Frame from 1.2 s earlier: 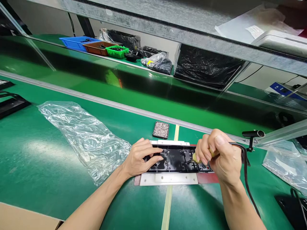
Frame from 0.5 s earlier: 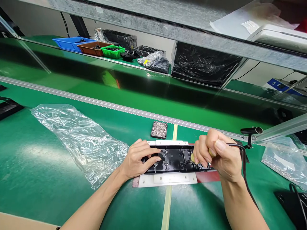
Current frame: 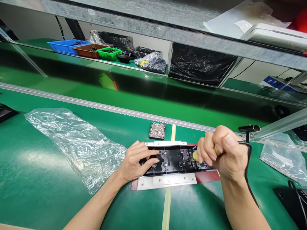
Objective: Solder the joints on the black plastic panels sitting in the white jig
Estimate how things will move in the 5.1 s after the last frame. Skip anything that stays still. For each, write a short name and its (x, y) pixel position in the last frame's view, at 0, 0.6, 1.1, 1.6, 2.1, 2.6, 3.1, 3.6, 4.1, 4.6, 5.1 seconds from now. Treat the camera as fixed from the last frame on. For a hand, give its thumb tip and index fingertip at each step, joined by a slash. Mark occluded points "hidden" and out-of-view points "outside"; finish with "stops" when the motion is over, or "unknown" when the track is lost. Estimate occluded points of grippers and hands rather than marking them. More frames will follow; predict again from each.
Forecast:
yellow-handled soldering iron with black cord: (205, 153) (201, 143) (199, 143) (196, 142) (194, 142) (192, 142) (190, 142) stops
left hand: (158, 159)/(159, 153) (157, 159)/(158, 154) (157, 160)/(159, 154) (156, 160)/(158, 155) (153, 160)/(155, 155) (148, 156)/(153, 154) stops
right hand: (224, 131)/(222, 149) (219, 119)/(214, 138) (215, 120)/(209, 138) (207, 118)/(202, 136) (202, 119)/(198, 136) (198, 119)/(196, 135) (195, 121)/(194, 135) (191, 122)/(191, 136) stops

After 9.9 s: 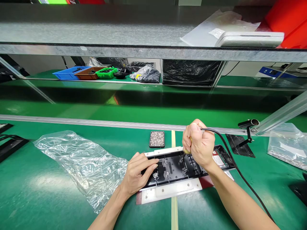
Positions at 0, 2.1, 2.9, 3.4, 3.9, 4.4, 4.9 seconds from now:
yellow-handled soldering iron with black cord: (190, 145) hidden hidden (186, 142) (194, 144) (202, 143) (202, 142)

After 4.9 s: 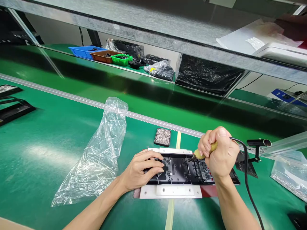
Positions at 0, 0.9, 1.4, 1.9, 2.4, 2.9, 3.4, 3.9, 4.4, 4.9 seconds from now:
right hand: (220, 127)/(214, 144) (220, 128)/(216, 148) (221, 130)/(216, 149) stops

